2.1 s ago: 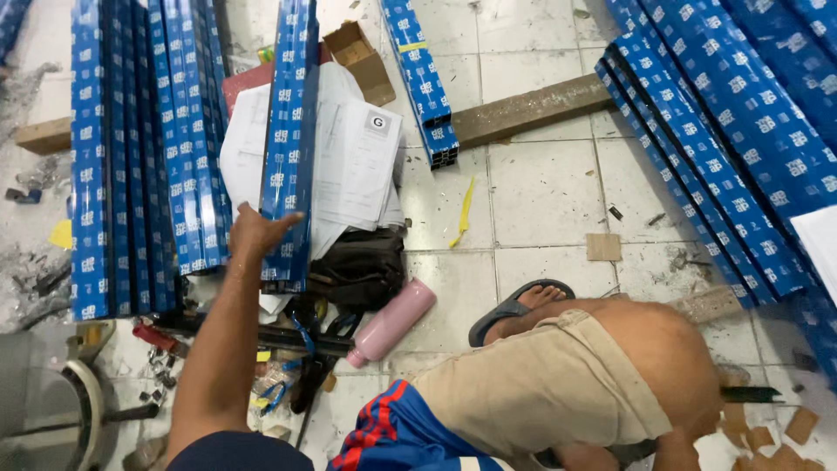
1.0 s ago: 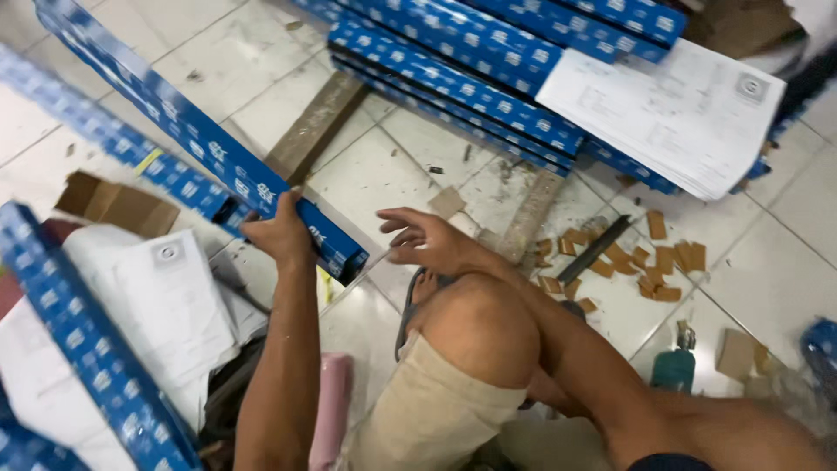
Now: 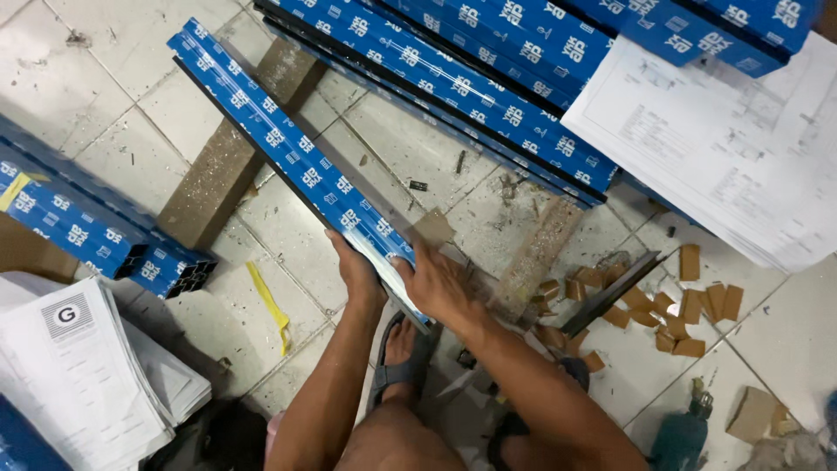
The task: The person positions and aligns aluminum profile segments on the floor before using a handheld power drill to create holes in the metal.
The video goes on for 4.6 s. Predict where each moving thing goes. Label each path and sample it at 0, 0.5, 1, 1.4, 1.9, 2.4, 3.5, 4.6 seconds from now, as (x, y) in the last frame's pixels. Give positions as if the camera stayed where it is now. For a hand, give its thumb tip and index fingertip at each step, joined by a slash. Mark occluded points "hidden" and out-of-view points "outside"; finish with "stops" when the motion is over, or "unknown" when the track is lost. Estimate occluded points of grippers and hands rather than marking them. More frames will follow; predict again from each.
blue-wrapped aluminum channel: (298, 170) (347, 220) (416, 169) (399, 139) (418, 140) stops
blue-wrapped aluminum channel: (288, 183) (278, 185) (282, 178) (285, 183) (349, 167) (387, 166) (381, 181) (381, 181)
blue-wrapped hollow aluminum profile: (438, 92) (438, 92) (438, 92) (438, 92) (438, 92) (438, 92) (427, 84) (119, 147)
left hand: (330, 214)/(365, 230) (290, 186)/(330, 201) (334, 197)/(337, 215) (367, 216)/(378, 207) (425, 218)/(443, 210) (362, 193)/(390, 196) (465, 108)/(465, 144) (133, 167)/(153, 154)
right hand: (395, 259)/(411, 236) (454, 289)/(472, 282) (542, 241)/(554, 240) (530, 227)/(547, 199) (479, 304)/(482, 264) (548, 248)/(583, 211) (593, 174)/(613, 187) (466, 299)/(473, 275)

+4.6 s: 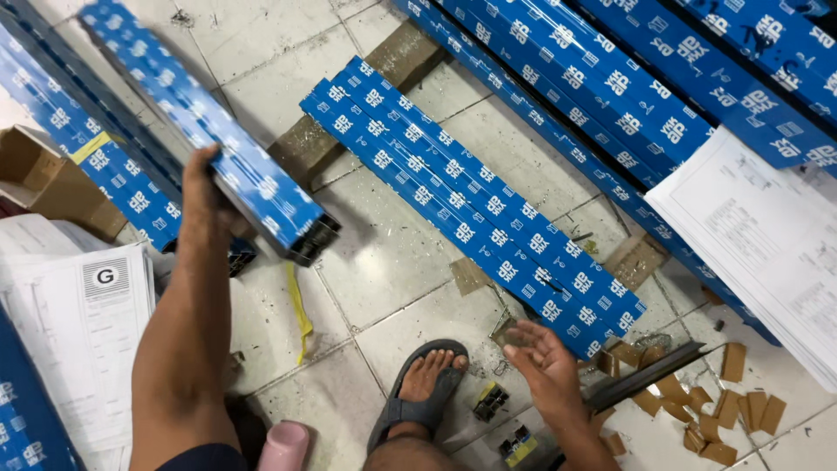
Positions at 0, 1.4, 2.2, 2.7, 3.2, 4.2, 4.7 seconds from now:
blue-wrapped aluminum channel: (494, 190) (510, 155) (524, 159) stops
blue-wrapped aluminum channel: (451, 220) (476, 177) (489, 185) stops
blue-wrapped hollow aluminum profile: (207, 127) (232, 214) stops
blue-wrapped aluminum channel: hidden outside outside outside (258, 225) (432, 295) (497, 250)
blue-wrapped aluminum channel: hidden (7, 408) outside outside (201, 300) (316, 221) (342, 197)
left hand: (217, 149)/(233, 139) (449, 174)/(417, 178) (70, 458)/outside outside (401, 297)/(316, 282) (313, 201)/(340, 215) (361, 205)/(356, 216)
right hand: (507, 349)/(516, 324) (556, 278)/(586, 220) (521, 441)/(560, 390) (429, 428)/(425, 349) (410, 351)/(432, 297) (542, 374)/(530, 357) (620, 358)/(607, 327)

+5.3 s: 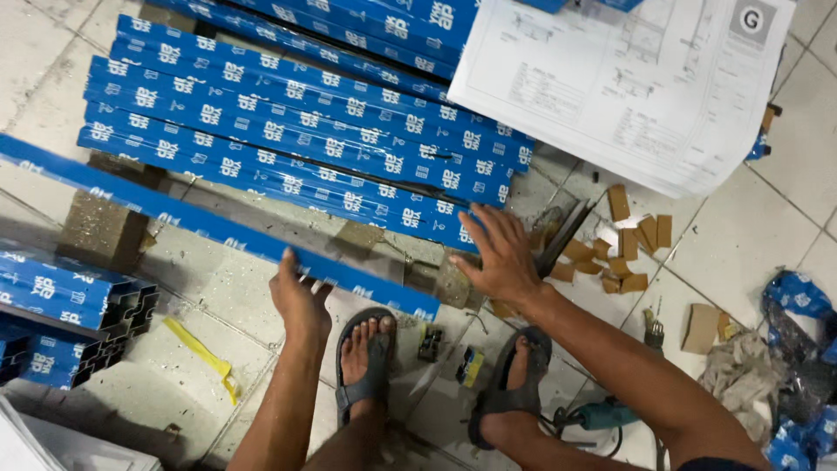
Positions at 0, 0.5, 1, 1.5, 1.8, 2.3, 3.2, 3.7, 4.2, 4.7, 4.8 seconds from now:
blue-wrapped aluminum channel: (209, 225) (263, 220) (281, 222) (286, 224) (290, 227) (302, 232) (307, 228) (284, 237) (279, 234) (287, 238) (280, 240)
short aluminum profile jig with yellow tape: (430, 344) (430, 344) (430, 344) (440, 347) (491, 310) (521, 296) (494, 279) (486, 276) (473, 282) stops
left hand: (289, 243)/(293, 263) (352, 227)/(348, 249) (353, 225)/(355, 251) (348, 229)/(354, 252) (347, 232)/(354, 251) (343, 237)/(349, 250) (350, 241)/(363, 259) (343, 247)/(356, 262) (348, 251)/(356, 268) stops
right hand: (451, 256)/(458, 214) (461, 280)/(465, 259) (433, 352)/(433, 332) (446, 368)/(442, 325) (501, 338)/(505, 289) (528, 323)/(543, 274) (498, 304)/(521, 256) (492, 303)/(512, 251) (479, 307)/(492, 255) (475, 305)/(491, 253) (471, 304)/(487, 252)

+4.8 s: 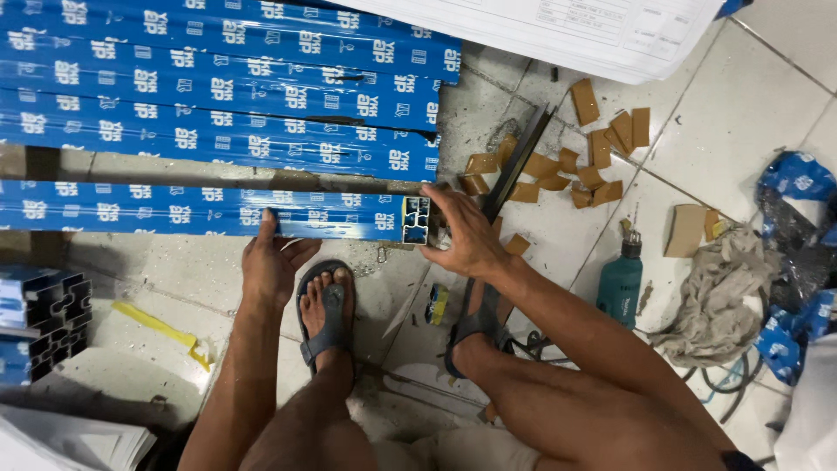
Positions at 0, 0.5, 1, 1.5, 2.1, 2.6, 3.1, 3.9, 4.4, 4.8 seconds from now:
blue-wrapped aluminum channel: (163, 211) (195, 209) (155, 208) (231, 203) (239, 198) (246, 196) (254, 196) (253, 199) (272, 198) (254, 207)
left hand: (267, 210)/(287, 225) (283, 215)/(252, 237) (410, 252)/(404, 181) (412, 246)/(419, 192) (415, 241)/(415, 194) (416, 242)/(413, 197) (426, 242)/(421, 201) stops
right hand: (419, 244)/(423, 186) (419, 243)/(425, 184) (432, 252)/(443, 193) (451, 301)/(462, 255) (459, 288)/(470, 248) (460, 286)/(470, 249) (461, 286)/(471, 249) (650, 321)/(659, 338) (647, 312)/(636, 318) (613, 326)/(614, 317)

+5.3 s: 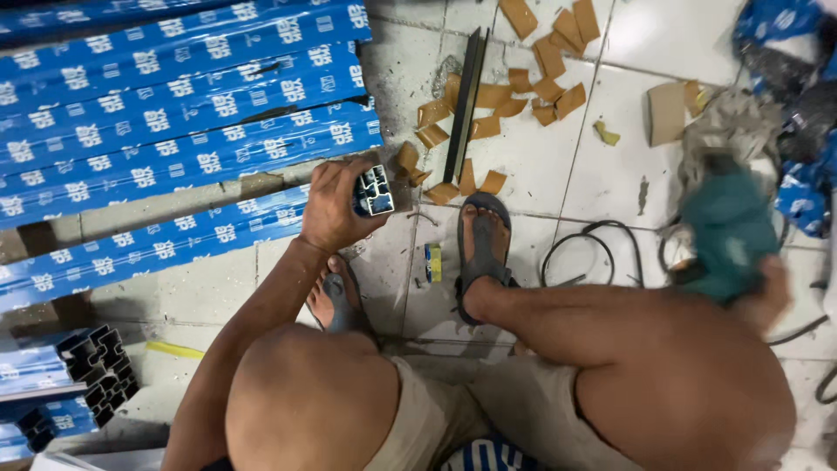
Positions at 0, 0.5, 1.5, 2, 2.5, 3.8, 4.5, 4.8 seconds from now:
blue-wrapped aluminum channel: (154, 249) (140, 261) (149, 252) (151, 252) (155, 250) (134, 254) (161, 236) (174, 229)
teal corded power drill: (726, 233) (630, 224) (368, 224) (357, 232) (362, 225) (385, 238) (520, 135) (526, 147)
left hand: (387, 209)/(370, 165) (394, 220)/(369, 170) (383, 207)/(365, 168) (367, 201)/(361, 171) (359, 197)/(356, 194) (366, 191)/(363, 164) (391, 211)/(363, 159) (390, 209)/(369, 159)
right hand: (727, 225)/(711, 209) (622, 276)/(644, 174) (360, 258)/(368, 205) (354, 251)/(363, 228) (355, 244)/(361, 223) (365, 255)/(340, 232) (502, 185)/(512, 113) (517, 194)/(523, 112)

